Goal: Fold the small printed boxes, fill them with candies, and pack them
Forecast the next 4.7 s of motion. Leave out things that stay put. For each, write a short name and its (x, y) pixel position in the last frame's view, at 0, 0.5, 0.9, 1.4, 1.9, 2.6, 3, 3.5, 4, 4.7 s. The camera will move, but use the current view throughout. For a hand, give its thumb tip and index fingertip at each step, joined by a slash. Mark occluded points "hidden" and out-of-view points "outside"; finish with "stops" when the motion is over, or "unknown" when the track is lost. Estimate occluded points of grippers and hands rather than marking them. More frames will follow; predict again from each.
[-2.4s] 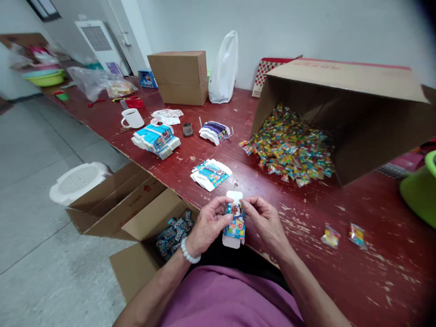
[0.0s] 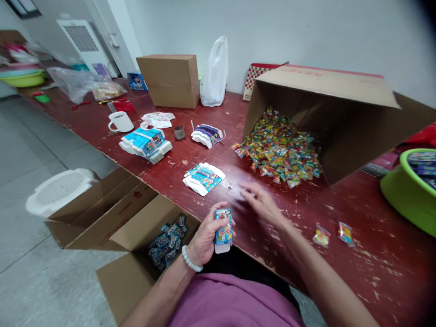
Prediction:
small blue printed candy box: (223, 229) (210, 224) (223, 216) (233, 238) (226, 232) (226, 238) (227, 238) (225, 238) (224, 237) (216, 228)
wrapped colorful candy: hidden (256, 167) (242, 210) hidden hidden hidden hidden hidden hidden hidden
left hand: (230, 218)/(228, 206) (214, 216)/(210, 204) (223, 216)/(212, 210) (243, 245)/(243, 226) (226, 208)/(235, 212) (230, 212)/(239, 210) (226, 208)/(242, 210) (227, 211)/(239, 210) (226, 214)/(239, 213) (217, 210)/(221, 212)
right hand: (243, 192)/(238, 186) (256, 167)/(252, 168) (250, 205)/(248, 204) (243, 218)/(239, 219) (238, 224)/(236, 222) (235, 225)/(233, 227) (234, 222)/(235, 227) (232, 225)/(233, 224) (230, 227)/(232, 231) (212, 240)/(212, 208)

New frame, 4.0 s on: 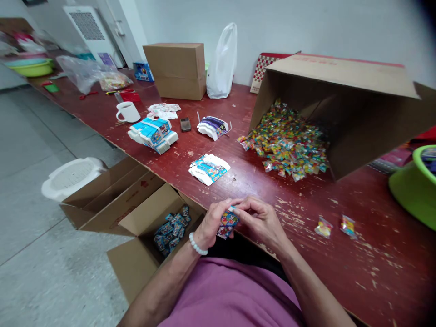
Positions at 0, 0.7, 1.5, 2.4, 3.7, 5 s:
small blue printed candy box: (228, 222) (220, 214) hidden hidden hidden hidden
small blue printed candy box: hidden hidden (212, 168) (217, 227) (232, 219) (226, 221)
left hand: (231, 201)/(242, 202) (223, 197)/(226, 199) (148, 214)/(145, 214) (231, 229)/(234, 233) (235, 213)/(231, 200) (224, 194)/(239, 200)
right hand: (235, 212)/(236, 217) (216, 225)/(217, 195) (218, 170)/(226, 167) (226, 215)/(222, 205) (239, 204)/(239, 202) (233, 209)/(233, 211)

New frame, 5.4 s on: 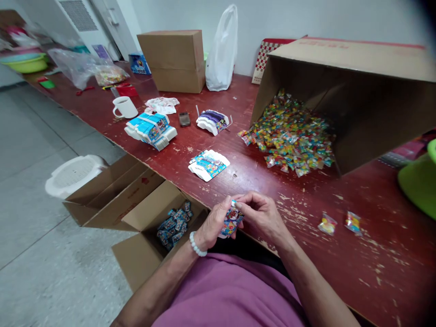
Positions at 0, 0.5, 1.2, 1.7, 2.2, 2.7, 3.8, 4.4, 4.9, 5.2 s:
small blue printed candy box: (231, 221) (231, 217) (214, 215) (203, 242) (216, 228) (220, 227) (221, 220) (224, 220) (226, 223) (227, 222)
wrapped colorful candy: hidden hidden (252, 179) (242, 184) (229, 221) hidden hidden hidden hidden hidden
left hand: (230, 197)/(245, 199) (235, 196)/(238, 192) (216, 214)/(212, 207) (206, 249)/(212, 238) (220, 235)/(224, 224) (227, 231)/(228, 218) (224, 200)/(227, 200) (224, 197)/(233, 199) (224, 197)/(233, 193) (222, 194)/(237, 194)
right hand: (237, 204)/(238, 210) (243, 194)/(240, 192) (263, 178)/(258, 172) (244, 187)/(242, 186) (233, 218)/(231, 222) (233, 214)/(228, 208) (229, 208)/(231, 207) (231, 208)/(231, 196) (231, 209)/(230, 210) (231, 204)/(235, 209)

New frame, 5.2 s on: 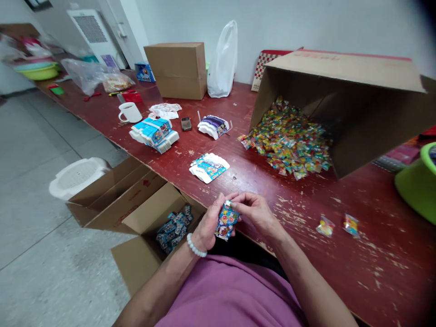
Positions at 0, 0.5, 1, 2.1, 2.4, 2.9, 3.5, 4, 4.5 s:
small blue printed candy box: (227, 221) (227, 223) (227, 224) (218, 214) (176, 213) hidden hidden hidden hidden
small blue printed candy box: hidden hidden hidden hidden hidden (214, 166) (228, 179) (231, 214) (229, 205)
left hand: (222, 194)/(236, 195) (230, 199)/(238, 197) (226, 196)/(245, 204) (223, 206)/(225, 198) (183, 207)/(178, 201) (172, 202)/(167, 196) (206, 188)/(206, 180) (234, 230)/(249, 221) (247, 214)/(244, 212)
right hand: (230, 204)/(234, 209) (231, 205)/(232, 209) (233, 208)/(228, 208) (215, 228)/(214, 200) (215, 183)/(222, 168) (219, 167)/(227, 164) (244, 177)/(246, 181) (240, 188)/(239, 190) (234, 202)/(231, 209)

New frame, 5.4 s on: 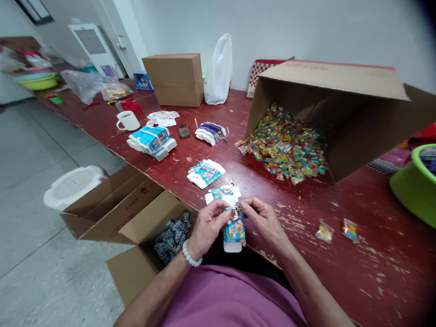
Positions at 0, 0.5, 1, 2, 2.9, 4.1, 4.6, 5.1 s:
small blue printed candy box: (234, 227) (229, 226) (227, 227) (230, 224) (191, 259) (220, 214) (229, 226) (227, 226)
wrapped colorful candy: hidden hidden hidden hidden (260, 189) (239, 215) (240, 210) hidden
left hand: (233, 212)/(230, 210) (231, 209)/(226, 202) (223, 200)/(239, 207) (237, 215)/(236, 206) (194, 268)/(198, 257) (235, 208)/(225, 198) (246, 233)/(242, 220) (223, 202)/(239, 212)
right hand: (240, 205)/(239, 211) (238, 206)/(238, 209) (235, 211)/(233, 213) (266, 178)/(268, 173) (265, 188)/(267, 188) (246, 215)/(246, 214) (245, 206)/(244, 207) (246, 211)/(241, 208)

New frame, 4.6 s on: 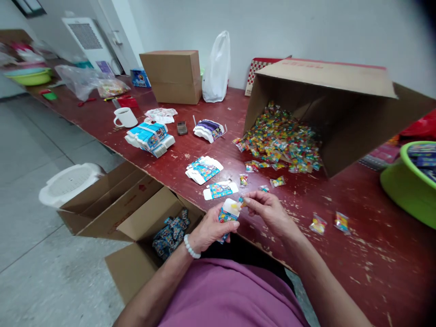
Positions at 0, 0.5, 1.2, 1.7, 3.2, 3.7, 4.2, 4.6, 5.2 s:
small blue printed candy box: (227, 218) (225, 219) (223, 221) (225, 223) (224, 219) (199, 220) hidden hidden hidden
small blue printed candy box: (221, 190) (221, 190) (221, 190) (221, 190) (221, 190) (221, 190) (215, 196) (210, 206) (219, 220)
left hand: (243, 224)/(239, 213) (221, 196)/(236, 205) (227, 200)/(233, 201) (220, 195)/(236, 198) (225, 201)/(232, 200) (197, 201)/(205, 202) (185, 203)/(183, 195) (214, 212)/(214, 216) (232, 245)/(234, 234)
right hand: (242, 199)/(241, 201) (243, 204)/(239, 201) (232, 209)/(235, 198) (233, 207)/(232, 205) (220, 230)/(222, 206) (210, 221)/(209, 195) (219, 200)/(220, 189) (224, 198)/(220, 187) (229, 203)/(225, 194)

